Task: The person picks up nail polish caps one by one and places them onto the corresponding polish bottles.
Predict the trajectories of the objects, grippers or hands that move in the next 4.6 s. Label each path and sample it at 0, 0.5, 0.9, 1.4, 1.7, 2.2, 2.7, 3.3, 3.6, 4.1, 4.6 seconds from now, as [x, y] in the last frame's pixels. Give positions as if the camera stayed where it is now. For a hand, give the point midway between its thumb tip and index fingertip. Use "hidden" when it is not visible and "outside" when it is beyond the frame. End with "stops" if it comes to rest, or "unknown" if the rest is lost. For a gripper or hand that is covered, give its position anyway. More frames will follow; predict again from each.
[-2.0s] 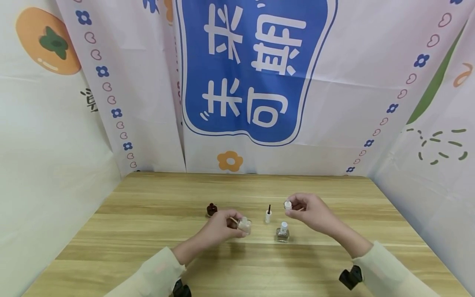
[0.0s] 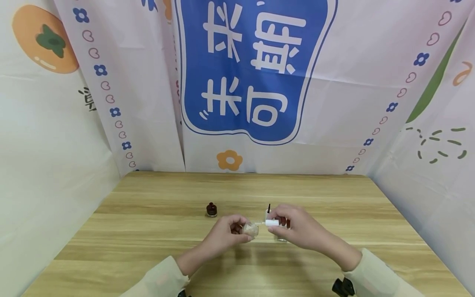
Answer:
white cap with pale brush: [272, 223] [269, 223] [267, 223] [263, 222] [263, 222] [261, 221] [259, 220] stops
right hand: [261, 226] [259, 227] [257, 226] [253, 227] [252, 226] [251, 225] [249, 225] stops

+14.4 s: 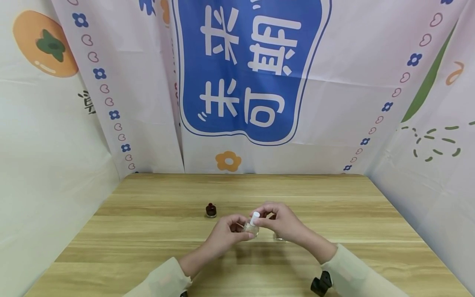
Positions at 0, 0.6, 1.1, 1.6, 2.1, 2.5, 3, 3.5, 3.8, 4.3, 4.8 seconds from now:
pale nail polish bottle: [252, 229] [251, 230] [251, 230] [250, 228] [250, 226] [248, 226] [245, 226] [242, 225] [241, 226] [241, 229] [240, 230]
white cap with pale brush: [255, 218] [254, 218] [254, 218] [253, 216] [253, 214] [251, 214] [248, 214] [245, 214] [244, 215] stops
left hand: [246, 230] [246, 230] [245, 231] [246, 229] [245, 227] [243, 226] [240, 225] [238, 224] [236, 224] [235, 227] [234, 228]
right hand: [245, 219] [245, 221] [245, 220] [245, 216] [245, 216] [243, 216] [241, 216] [238, 215] [236, 216] [235, 219] [234, 221]

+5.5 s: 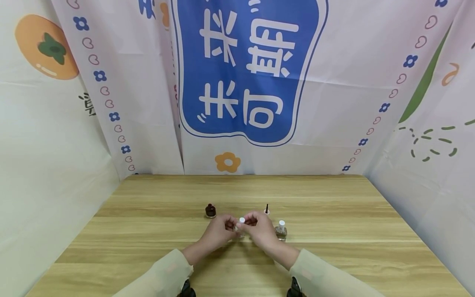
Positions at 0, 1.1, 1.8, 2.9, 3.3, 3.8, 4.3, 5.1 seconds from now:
left hand: [233, 231] [231, 232] [230, 225] [218, 202] [207, 194] [202, 197] [205, 207] [206, 212]
right hand: [233, 223] [230, 224] [235, 217] [263, 192] [271, 193] [270, 205] [264, 212] [261, 216]

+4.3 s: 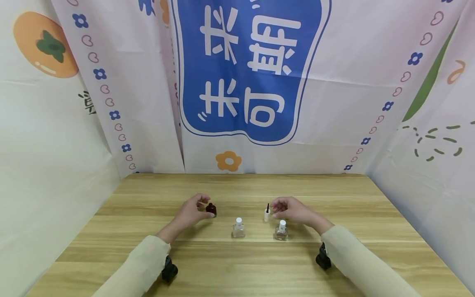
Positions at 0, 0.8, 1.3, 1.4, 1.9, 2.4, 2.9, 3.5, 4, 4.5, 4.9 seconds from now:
dark red nail polish bottle: [212, 210] [211, 211] [212, 210] [211, 210] [212, 210] [211, 203] [213, 201] [220, 201] [226, 205] [231, 208] [237, 212]
white cap with dark red brush: [266, 215] [268, 216] [269, 215] [268, 215] [273, 208] [280, 198] [284, 190] [276, 190] [267, 196] [264, 198] [264, 203]
left hand: [206, 206] [207, 211] [207, 211] [207, 211] [208, 211] [207, 205] [209, 203] [216, 204] [223, 209] [228, 212] [234, 215]
right hand: [265, 211] [262, 216] [262, 216] [262, 216] [267, 210] [273, 200] [275, 193] [268, 195] [261, 201] [258, 204] [258, 207]

